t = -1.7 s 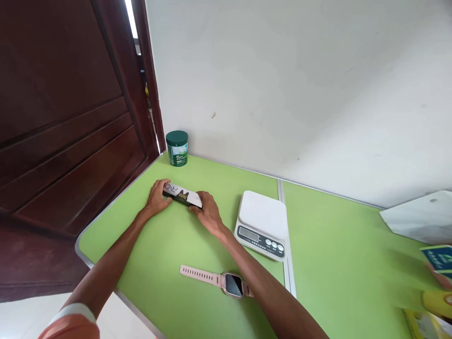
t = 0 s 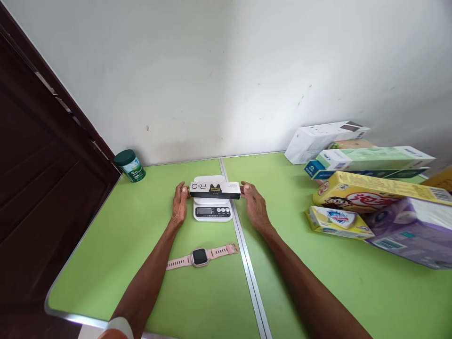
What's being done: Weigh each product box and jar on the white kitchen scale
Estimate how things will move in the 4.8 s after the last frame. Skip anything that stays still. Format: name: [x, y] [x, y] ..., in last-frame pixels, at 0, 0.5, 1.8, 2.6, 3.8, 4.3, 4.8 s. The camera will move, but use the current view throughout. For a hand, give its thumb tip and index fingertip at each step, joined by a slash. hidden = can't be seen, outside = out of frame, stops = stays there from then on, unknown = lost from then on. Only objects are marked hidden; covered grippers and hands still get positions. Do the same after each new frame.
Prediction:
long black and white R&O box: [215, 190] [215, 190] [231, 178] [371, 172] hidden hidden [380, 174]
green lidded jar: [131, 166] [131, 166] [131, 166] [131, 166] [131, 166] [137, 170] [148, 185]
left hand: [184, 186]/[185, 182] [185, 186]/[186, 183] [214, 182]/[204, 172] [347, 173]/[331, 157] [145, 177]/[122, 174] [145, 173]/[132, 167] [158, 197]/[145, 181]
right hand: [247, 184]/[236, 185] [246, 184]/[236, 187] [260, 178]/[258, 167] [424, 185]/[417, 175] [163, 194]/[160, 191] [148, 185]/[150, 171] [151, 203]/[155, 186]

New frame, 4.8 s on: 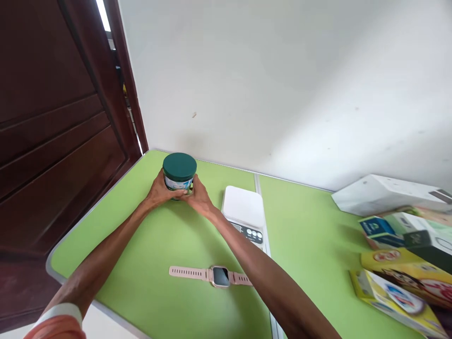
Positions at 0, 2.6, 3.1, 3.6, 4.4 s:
green lidded jar: [179, 175] [250, 190] [250, 185] [356, 268] hidden
left hand: [187, 192]/[174, 169] [230, 194]/[225, 180] [263, 210]/[242, 186] [368, 316]/[330, 248] unknown
right hand: [175, 195]/[183, 177] [276, 213]/[270, 197] [241, 209]/[263, 189] [336, 294]/[382, 283] outside

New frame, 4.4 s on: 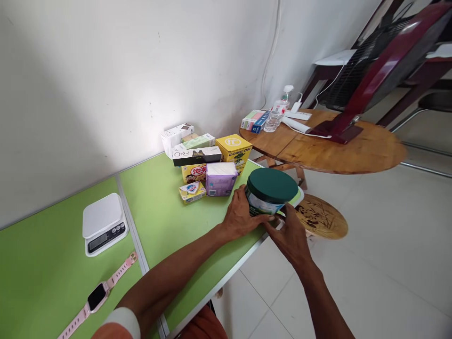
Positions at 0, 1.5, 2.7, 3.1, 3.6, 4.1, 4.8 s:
green lidded jar: [270, 193] [222, 196] stops
purple and white pack: [221, 179] [235, 186] [93, 206] [98, 207] stops
left hand: [277, 219]/[249, 184] [231, 203]/[220, 176] [85, 212]/[81, 200] [63, 221]/[80, 220] [66, 222]/[82, 223] [69, 221]/[85, 224] [70, 223]/[86, 223]
right hand: [259, 214]/[271, 199] [226, 201]/[235, 195] [102, 211]/[106, 202] [128, 196]/[132, 200] [128, 199]/[133, 201] stops

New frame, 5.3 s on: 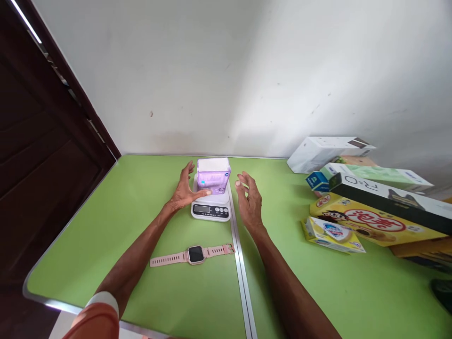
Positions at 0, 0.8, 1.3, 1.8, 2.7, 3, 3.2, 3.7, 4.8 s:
purple and white pack: [213, 176] [152, 167] [142, 161] [136, 155] stops
small yellow and white soap box: [333, 234] [333, 234] [333, 234] [333, 234] [333, 232] [330, 231] [306, 219] [213, 181] [212, 184]
left hand: [211, 192]/[193, 162] [155, 172]/[147, 159] [146, 165]/[139, 155] [141, 158]/[130, 152] [327, 247]/[320, 211] [323, 244]/[321, 223] [295, 230]/[297, 209] [209, 190]/[207, 175] [192, 180]/[189, 172]
right hand: [237, 182]/[238, 173] [159, 178]/[160, 166] [146, 186]/[147, 174] [156, 194]/[155, 186] [370, 245]/[374, 237] [349, 238]/[344, 228] [322, 230]/[318, 216] [222, 188]/[222, 176] [227, 188]/[231, 177]

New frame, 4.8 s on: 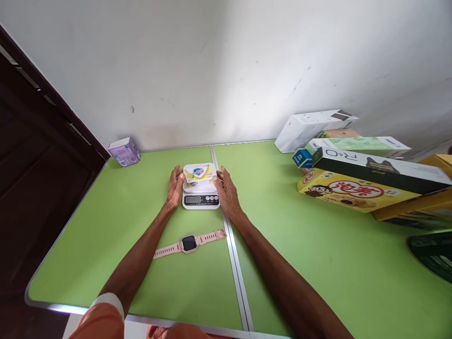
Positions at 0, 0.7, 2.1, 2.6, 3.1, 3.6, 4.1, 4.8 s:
small yellow and white soap box: [200, 174] [200, 174] [200, 174] [160, 175] [127, 180] [124, 170] stops
left hand: [180, 173]/[178, 165] [182, 173]/[179, 166] [204, 185]/[198, 169] [166, 184]/[160, 169] [130, 186]/[126, 175] [127, 177]/[118, 167] [132, 188]/[117, 188] [341, 169]/[319, 134]
right hand: [213, 176]/[218, 165] [214, 176]/[217, 165] [208, 178]/[207, 168] [166, 180]/[167, 168] [135, 189]/[136, 177] [132, 191]/[134, 182] [140, 212]/[149, 211] [375, 187]/[410, 167]

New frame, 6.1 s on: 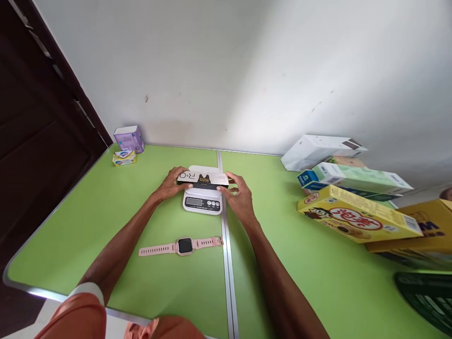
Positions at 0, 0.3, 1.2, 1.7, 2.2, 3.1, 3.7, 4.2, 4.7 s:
long black and white R&O box: [203, 179] [204, 180] [203, 179] [203, 179] [203, 179] [173, 166] [120, 154] [124, 153] [122, 150]
left hand: [194, 185]/[190, 175] [181, 172]/[179, 164] [177, 172]/[180, 169] [181, 174]/[181, 168] [189, 181]/[181, 166] [161, 171]/[152, 156] [113, 159]/[104, 152] [123, 162]/[110, 152] [128, 166]/[109, 155]
right hand: [219, 186]/[224, 173] [223, 183]/[227, 173] [227, 182]/[223, 177] [227, 182]/[224, 177] [225, 183]/[226, 172] [190, 171]/[194, 161] [130, 151]/[134, 149] [135, 157]/[140, 149] [157, 192]/[156, 183]

